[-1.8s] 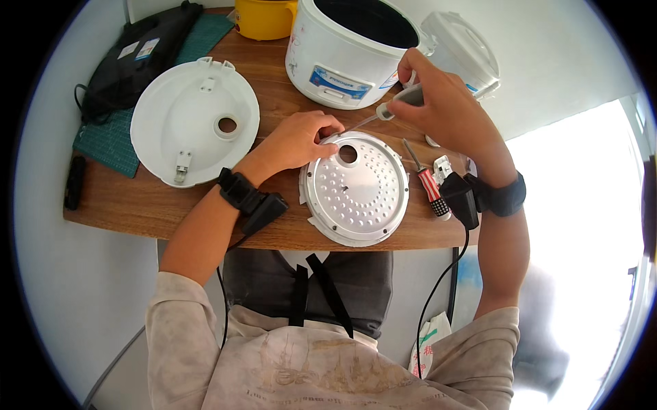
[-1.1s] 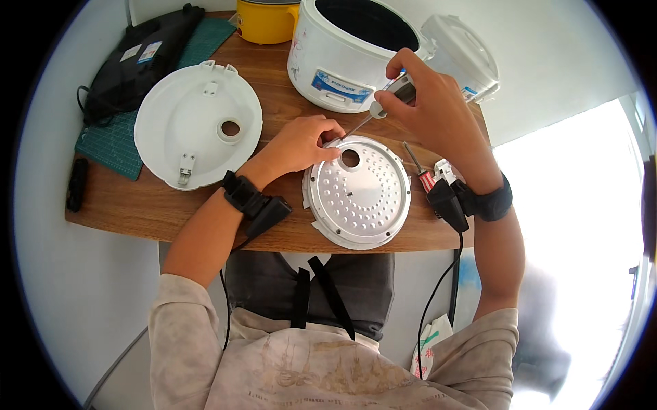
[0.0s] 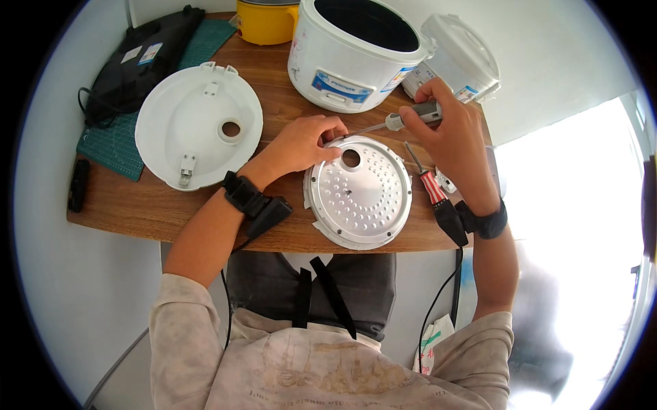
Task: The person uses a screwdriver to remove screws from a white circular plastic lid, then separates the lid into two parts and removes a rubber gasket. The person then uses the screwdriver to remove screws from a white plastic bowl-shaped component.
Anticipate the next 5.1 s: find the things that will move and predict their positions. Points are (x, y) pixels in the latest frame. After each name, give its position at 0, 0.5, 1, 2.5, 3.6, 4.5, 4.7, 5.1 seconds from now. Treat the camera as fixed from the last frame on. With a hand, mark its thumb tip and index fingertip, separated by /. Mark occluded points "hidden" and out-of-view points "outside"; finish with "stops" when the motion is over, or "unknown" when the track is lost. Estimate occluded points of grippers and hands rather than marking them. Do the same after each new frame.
grey-handled screwdriver: (397, 121) (397, 120) (394, 121) (381, 110) (451, 176) (409, 186) stops
left hand: (339, 155)/(341, 136) (339, 155)/(341, 135) (339, 155)/(340, 136) (340, 155)/(340, 136) (338, 145)/(340, 138) (333, 138)/(325, 133) stops
right hand: (407, 113)/(422, 103) (405, 110)/(421, 102) (404, 112)/(419, 103) (376, 97)/(399, 78) (463, 183)/(480, 175) (427, 195)/(433, 193) stops

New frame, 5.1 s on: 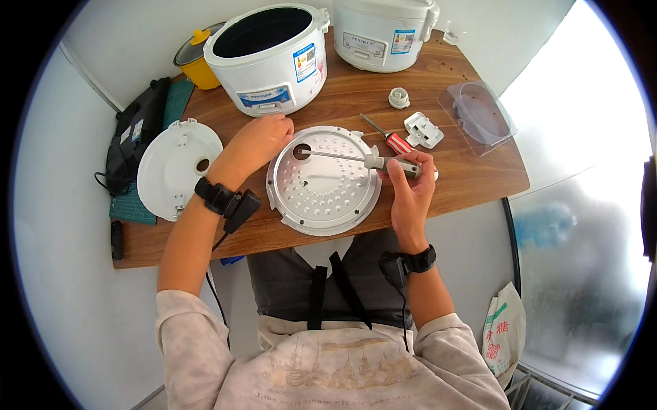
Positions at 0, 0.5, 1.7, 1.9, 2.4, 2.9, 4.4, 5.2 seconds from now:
grey-handled screwdriver: (372, 161) (371, 162) (369, 164) (369, 164) (368, 165) (367, 165) (371, 164) (366, 117)
round dimpled metal inner lid with white rim: (324, 180) (324, 180) (324, 180) (324, 180) (324, 180) (324, 180) (326, 177) (348, 174)
left hand: (290, 136)/(285, 137) (289, 137)/(283, 135) (289, 138)/(282, 138) (289, 138)/(280, 138) (289, 132)/(280, 137) (288, 135)/(278, 139) (285, 189)/(268, 168) (305, 155)/(307, 133)
right hand: (391, 161)/(403, 156) (390, 161)/(402, 156) (387, 162)/(400, 158) (386, 162)/(399, 158) (386, 163)/(399, 158) (385, 163)/(397, 159) (393, 161)/(403, 158) (380, 112)/(394, 90)

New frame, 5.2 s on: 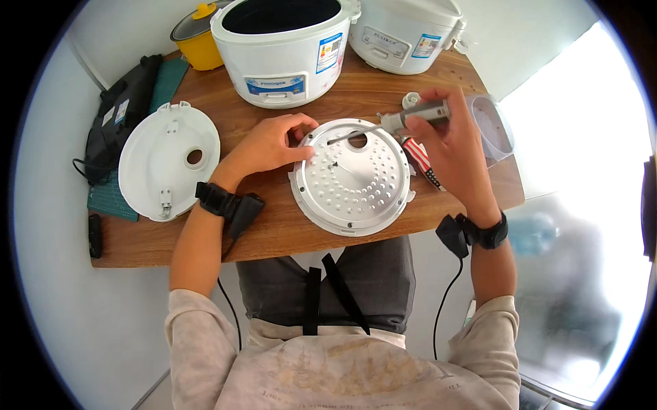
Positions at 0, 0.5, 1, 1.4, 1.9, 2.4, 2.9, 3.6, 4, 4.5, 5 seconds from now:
grey-handled screwdriver: (392, 123) (349, 98) (338, 96) (332, 98) (322, 95) (317, 96) (305, 99) (304, 104) (316, 97) (321, 96) (325, 94)
right hand: (409, 120)/(425, 99) (362, 93)/(373, 68) (353, 94)/(358, 63) (349, 96)/(349, 62) (342, 86)/(332, 57) (324, 88)/(324, 63) (299, 93)/(304, 67) (300, 97)/(301, 79) (314, 84)/(326, 62) (317, 87)/(329, 58) (312, 84)/(339, 55)

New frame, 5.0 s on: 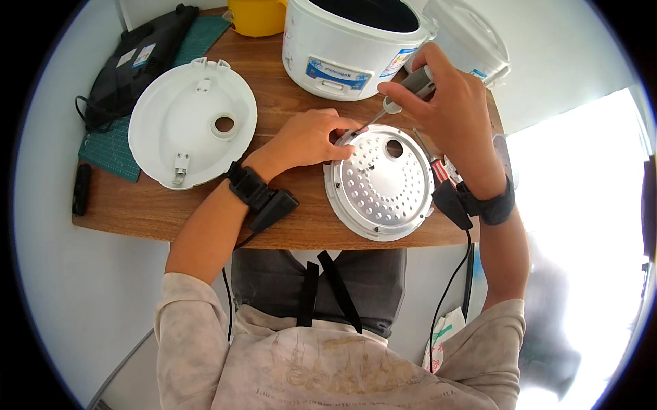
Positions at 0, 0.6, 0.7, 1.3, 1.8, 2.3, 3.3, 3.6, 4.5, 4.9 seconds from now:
right hand: (385, 89)/(419, 72) (395, 81)/(424, 72) (394, 83)/(423, 74) (384, 85)/(408, 74) (387, 92)/(396, 64) (387, 78)/(412, 77) (397, 93)/(411, 73) (388, 81)/(411, 72) (392, 83)/(408, 69) (380, 80)/(400, 65)

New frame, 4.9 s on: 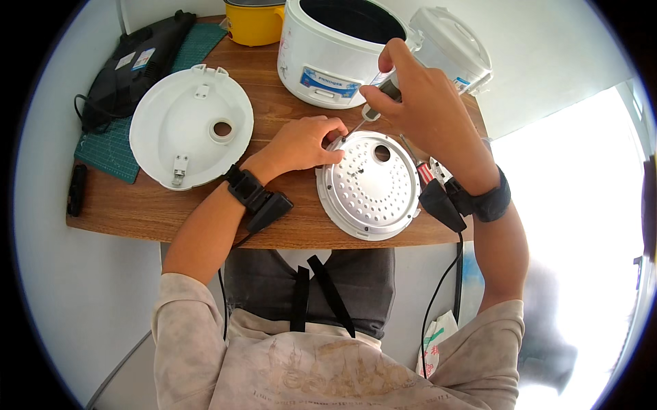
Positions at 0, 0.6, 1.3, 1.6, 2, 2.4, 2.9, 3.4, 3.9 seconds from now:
grey-handled screwdriver: (373, 109) (374, 108) (383, 101) (394, 104) (379, 113) (378, 110) (379, 109) (376, 105) (375, 105)
left hand: (342, 157)/(342, 135) (341, 157)/(341, 136) (342, 157)/(342, 136) (342, 160)/(346, 137) (342, 150)/(344, 140) (345, 143)/(343, 137) (345, 142)/(343, 136) (345, 155)/(343, 137) (343, 155)/(342, 136)
right hand: (372, 88)/(390, 75) (367, 98)/(392, 85) (395, 92)/(401, 74) (406, 93)/(411, 78) (376, 113)/(386, 96) (375, 108)/(387, 86) (368, 107)/(390, 85) (373, 91)/(394, 73) (375, 94)/(393, 74)

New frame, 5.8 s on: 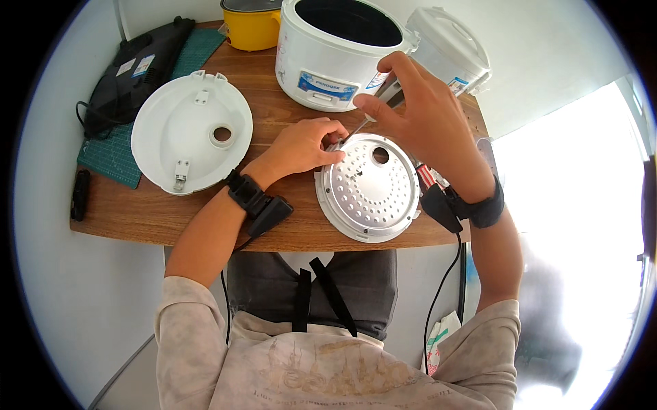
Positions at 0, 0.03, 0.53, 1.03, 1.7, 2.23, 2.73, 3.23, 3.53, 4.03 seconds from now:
grey-handled screwdriver: (375, 111) (375, 111) (373, 112) (387, 119) (413, 131) (444, 186) (406, 180) (395, 172) (381, 169) (364, 173)
small dark screw: (342, 142) (342, 142) (343, 142) (343, 143) (345, 137) (343, 154) (342, 172) stops
left hand: (343, 158)/(341, 139) (343, 158)/(340, 139) (344, 158)/(342, 138) (344, 155)/(344, 137) (342, 146)/(343, 141) (347, 164)/(350, 156) (338, 174)/(328, 166) (339, 176)/(329, 164) (340, 175)/(328, 163) (341, 166)/(327, 161)
right hand: (379, 100)/(393, 75) (384, 100)/(395, 75) (373, 105)/(389, 81) (397, 117)/(410, 89) (435, 133)/(450, 116) (467, 187)/(480, 178) (428, 170)/(440, 158) (414, 162)/(427, 148) (388, 164)/(404, 145) (355, 161)/(379, 154)

